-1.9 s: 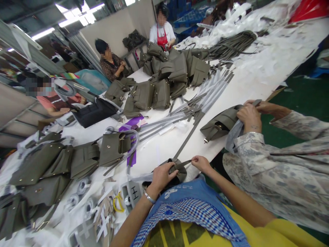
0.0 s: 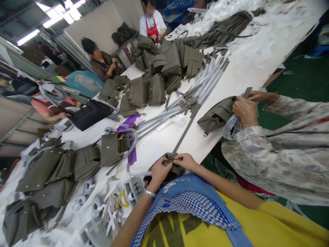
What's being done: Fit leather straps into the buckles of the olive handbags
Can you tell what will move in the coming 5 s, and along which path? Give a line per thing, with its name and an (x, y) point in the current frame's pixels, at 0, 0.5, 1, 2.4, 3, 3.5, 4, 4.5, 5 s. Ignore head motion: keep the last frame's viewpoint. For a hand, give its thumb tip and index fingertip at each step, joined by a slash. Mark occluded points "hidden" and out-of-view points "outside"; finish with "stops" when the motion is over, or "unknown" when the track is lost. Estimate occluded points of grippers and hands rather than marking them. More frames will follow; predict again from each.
olive leather handbag: (171, 169) (170, 169) (169, 170) (120, 215) (120, 215) (120, 215) (159, 176) (155, 178) (153, 185)
olive strap with plastic sleeve: (143, 174) (143, 173) (142, 174) (86, 176) (67, 231) (103, 190) (136, 164) (147, 178) (156, 178)
left hand: (171, 163)/(169, 161) (170, 164)/(168, 162) (171, 164)/(169, 161) (40, 184)/(48, 166) outside (102, 186)/(109, 173) (161, 187)/(163, 181) (133, 184)/(132, 176) (132, 186)/(132, 177)
right hand: (175, 161)/(175, 162) (173, 162)/(175, 163) (174, 163)/(175, 163) (98, 177)/(109, 176) (154, 170)/(150, 160) (99, 156)/(108, 158) (122, 100)/(126, 113) (147, 168)/(157, 171) (148, 177)/(157, 180)

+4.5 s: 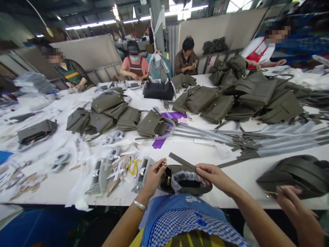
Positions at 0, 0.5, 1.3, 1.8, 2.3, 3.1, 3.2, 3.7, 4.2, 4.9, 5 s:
olive strap with plastic sleeve: (188, 176) (190, 181) (193, 176) (194, 167) (194, 166) (191, 165) (191, 165) (191, 166) (190, 165) (186, 166) (186, 167)
left hand: (165, 167)/(165, 159) (164, 167)/(166, 160) (181, 171)/(183, 166) (183, 171)/(182, 163) (181, 169)/(180, 163) (176, 165)/(177, 159) (175, 166)/(175, 157) (177, 167)/(176, 158) (178, 168)/(177, 157) (174, 166)/(176, 157) (174, 167)/(176, 158)
right hand: (197, 169)/(199, 178) (185, 175)/(187, 184) (177, 160)/(171, 159) (220, 132)/(215, 133) (188, 159)/(184, 159) (195, 155)/(192, 154) (198, 155)/(195, 154) (188, 161)/(185, 158) (183, 164)/(180, 161) (180, 159)/(177, 159) (179, 160)/(177, 160)

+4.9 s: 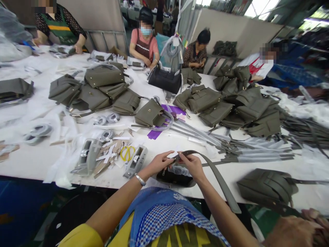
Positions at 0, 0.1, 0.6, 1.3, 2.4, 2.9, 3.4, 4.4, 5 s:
olive leather handbag: (175, 174) (174, 175) (168, 175) (173, 178) (173, 176) (173, 161) (177, 172) (180, 172) (184, 172)
olive strap with plastic sleeve: (185, 161) (185, 162) (179, 172) (187, 169) (178, 169) (198, 175) (169, 159) (194, 165) (198, 162)
left hand: (174, 160)/(175, 151) (174, 161)/(175, 152) (173, 166)/(176, 156) (167, 170)/(171, 162) (172, 171)/(175, 164) unknown
right hand: (181, 154)/(177, 153) (181, 155)/(177, 154) (176, 166)/(173, 162) (210, 163)/(207, 157) (182, 166)/(184, 165) (174, 165)/(177, 166) (176, 168)/(177, 161) (198, 165)/(195, 164) (216, 164)/(209, 158)

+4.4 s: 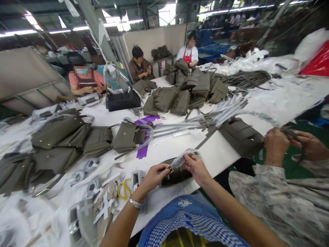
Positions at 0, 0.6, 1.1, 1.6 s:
olive leather handbag: (176, 172) (177, 170) (181, 172) (184, 173)
olive strap with plastic sleeve: (182, 158) (182, 153) (188, 155) (193, 158)
left hand: (170, 170)/(172, 170) (174, 165)/(176, 167) unknown
right hand: (185, 155)/(184, 156) (195, 145)/(189, 144) unknown

